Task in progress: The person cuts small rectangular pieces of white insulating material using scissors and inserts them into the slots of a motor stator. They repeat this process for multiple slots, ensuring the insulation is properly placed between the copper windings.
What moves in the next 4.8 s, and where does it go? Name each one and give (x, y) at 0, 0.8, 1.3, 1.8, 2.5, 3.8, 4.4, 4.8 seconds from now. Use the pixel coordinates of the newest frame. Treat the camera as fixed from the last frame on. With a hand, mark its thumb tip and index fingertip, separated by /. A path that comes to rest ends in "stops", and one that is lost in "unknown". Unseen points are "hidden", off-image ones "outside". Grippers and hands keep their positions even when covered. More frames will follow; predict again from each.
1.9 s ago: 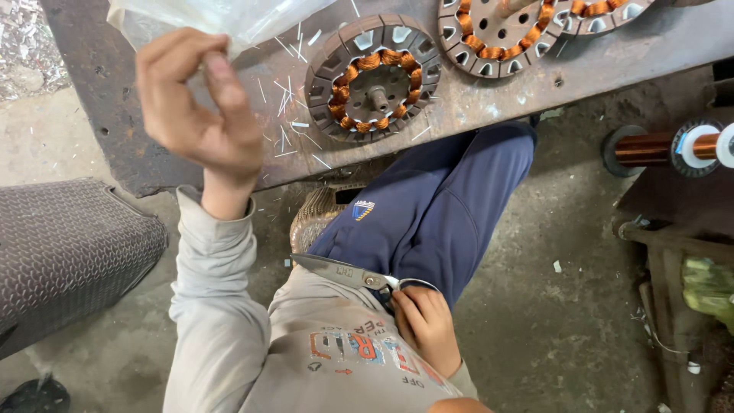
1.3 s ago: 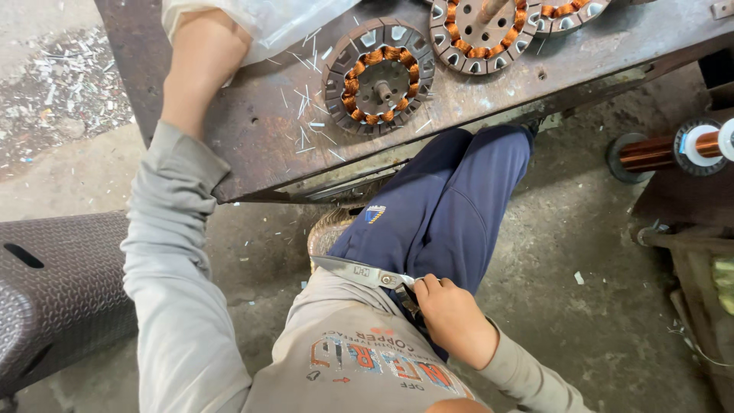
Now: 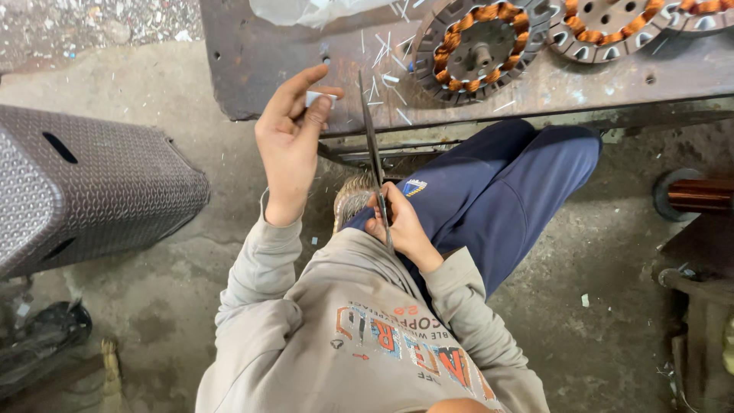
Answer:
large metal scissors: (377, 172) (376, 180) (376, 182) (375, 180) (371, 182) (378, 195) (380, 197) (378, 187)
small white insulation piece: (320, 100) (358, 132) (348, 125) (301, 83) (331, 92) (358, 108) (356, 111) (350, 98)
left hand: (326, 99)/(322, 76) (351, 136)/(343, 123) (342, 127)/(332, 123) (320, 90)/(300, 69) (323, 82)/(321, 70) (354, 112)/(349, 94) (352, 117)/(348, 100) (347, 103)/(332, 90)
right hand: (363, 225)/(374, 206) (356, 216)/(374, 207) (358, 217)/(373, 209) (358, 218)/(373, 209) (363, 227)/(372, 219) (366, 238)/(375, 222) (366, 234)/(388, 233) (371, 231)/(381, 227)

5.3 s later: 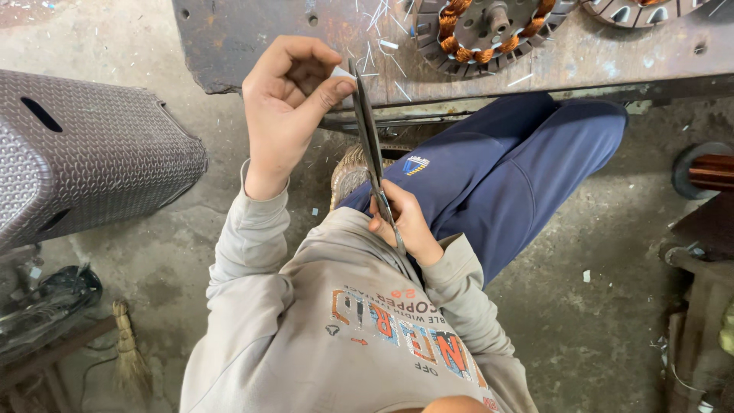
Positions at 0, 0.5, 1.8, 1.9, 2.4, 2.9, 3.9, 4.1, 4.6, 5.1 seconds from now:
large metal scissors: (375, 172) (369, 181) (377, 185) (377, 186) (377, 192) (373, 180) (404, 260) stops
small white insulation piece: (342, 76) (327, 68) (360, 93) (360, 94) (353, 102) (324, 77) (327, 111) (305, 114) (318, 115) (329, 124)
left hand: (347, 82)/(333, 56) (332, 74)/(319, 52) (350, 92)/(343, 73) (351, 94)/(344, 76) (345, 102)/(336, 86) (325, 83)/(311, 58) (318, 130)/(308, 105) (295, 133)/(284, 108) (298, 131)/(283, 108) (318, 131)/(307, 133)
right hand: (369, 229)/(376, 212) (368, 235)/(370, 214) (380, 239)/(379, 220) (377, 238)/(378, 220) (364, 230)/(381, 226) (361, 225)/(388, 221) (349, 121)/(349, 104) (322, 123)/(321, 105) (338, 117)/(343, 109) (340, 121)/(342, 105)

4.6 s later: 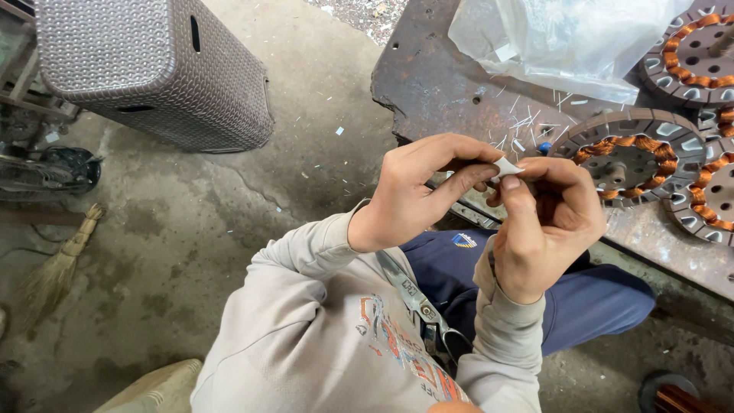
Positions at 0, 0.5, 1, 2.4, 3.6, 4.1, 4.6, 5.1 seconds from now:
small white insulation piece: (506, 169) (488, 178) (481, 172) (462, 164) hidden hidden hidden (475, 157)
left hand: (484, 169)/(491, 150) (476, 178)/(466, 173) (474, 170)/(460, 165) (457, 165)/(455, 152) (460, 167)/(460, 157) (453, 165)/(453, 161) (452, 164)/(455, 160) (463, 155)/(467, 146)
right hand: (514, 178)/(524, 175) (499, 181)/(509, 172) (491, 176)/(499, 169) (466, 170)/(474, 159) (471, 170)/(479, 162) (469, 169)/(478, 165) (472, 168)/(478, 165) (468, 164)/(484, 153)

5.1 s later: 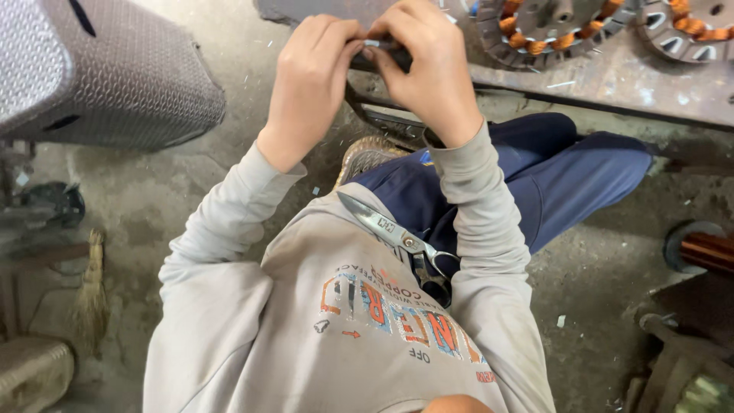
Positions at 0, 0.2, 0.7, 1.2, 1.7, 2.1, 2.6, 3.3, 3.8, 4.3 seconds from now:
copper-wound motor stator: (554, 18) (554, 18) (594, 20) (643, 20) (651, 21) (647, 21) (657, 20) (655, 12) (654, 25) (622, 54)
small white insulation piece: (372, 44) (419, 31) outside outside (668, 26) (677, 27) (687, 26) (699, 19) (678, 25) (629, 70)
left hand: (359, 47)/(357, 34) (381, 34)/(380, 5) (537, 27)/outside (562, 64)/outside (587, 59)/outside (585, 55)/outside (583, 62)/outside (577, 60)/outside (619, 68)/outside (617, 72)/(637, 14)
right hand: (368, 56)/(376, 34) (423, 38)/(436, 22) outside (649, 32)/(679, 22) (663, 40)/(691, 34) (657, 38)/(702, 33) (677, 34)/(698, 34) (671, 24)/outside (676, 31)/outside (636, 69)/(691, 34)

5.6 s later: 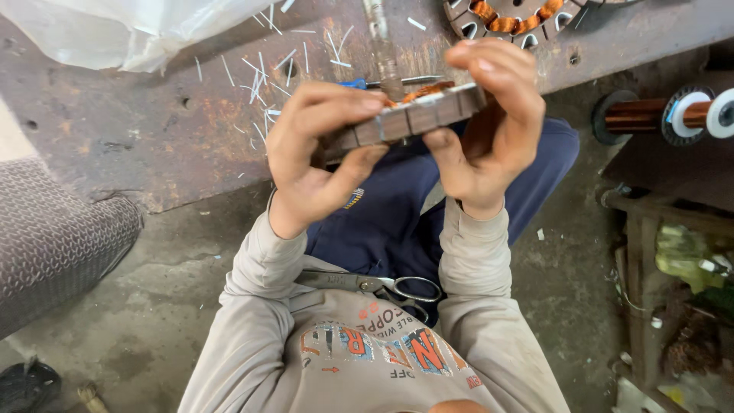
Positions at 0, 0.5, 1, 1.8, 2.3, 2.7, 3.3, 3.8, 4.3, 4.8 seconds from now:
large metal scissors: (367, 283) (367, 283) (367, 283) (367, 283) (367, 283) (367, 283) (367, 283) (390, 277) (378, 270) (300, 228)
copper-wound motor stator: (404, 117) (367, 136) (376, 135) (387, 128) (372, 113) (366, 117) (277, 141) stops
small white insulation piece: hidden hidden hidden hidden hidden hidden hidden (171, 52) (143, 145) (180, 181)
left hand: (386, 145)/(365, 104) (364, 139)/(351, 109) (366, 139)/(353, 113) (361, 87)/(373, 73) (359, 71)/(363, 61) unknown
right hand: (429, 129)/(481, 76) (395, 129)/(406, 99) (391, 126)/(406, 98) (412, 115)/(412, 60) (398, 93)/(404, 48) (382, 84)/(393, 36) (449, 188)/(468, 170) (421, 322)/(421, 287) (407, 299)/(412, 288) (294, 279)/(293, 249)

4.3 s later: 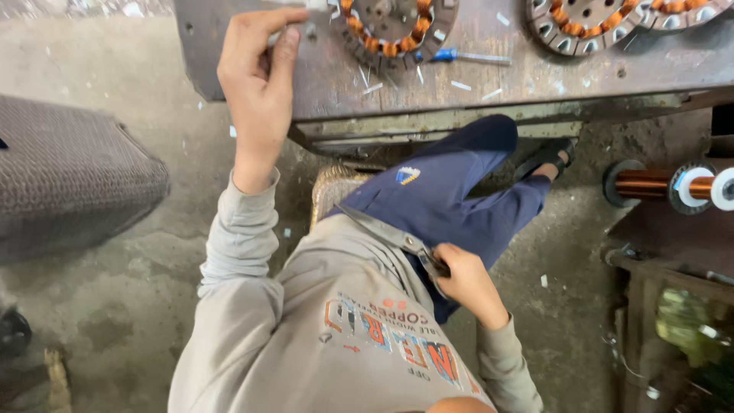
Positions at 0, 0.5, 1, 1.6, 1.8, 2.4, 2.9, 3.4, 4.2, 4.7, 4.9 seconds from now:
large metal scissors: (408, 243) (352, 177) (341, 177) (343, 182) (341, 183) (344, 181) (345, 180) (348, 185) (350, 186) (352, 190) (354, 193)
small white insulation piece: (287, 25) (295, 74) (301, 113) (234, 53) (240, 67) (305, 71) (303, 71) (310, 82) (328, 92) (333, 97) (331, 99)
left hand: (289, 28)/(297, 15) (296, 100)/(300, 91) (306, 113)/(287, 113) (251, 66)/(244, 47) (261, 67)/(239, 63) (313, 78)/(301, 65) (318, 77)/(306, 63) (310, 81)/(306, 63) (319, 93)/(319, 78) (327, 98)/(322, 82) (326, 99)/(321, 83)
right hand: (432, 275)/(440, 264) (343, 215)/(343, 194) (335, 216)/(334, 195) (335, 223)/(337, 211) (334, 224)/(336, 210) (346, 222)/(332, 204) (352, 223)/(333, 199) (347, 224)/(335, 199) (330, 213)/(350, 209) (332, 217)/(353, 211) (331, 216)/(358, 215)

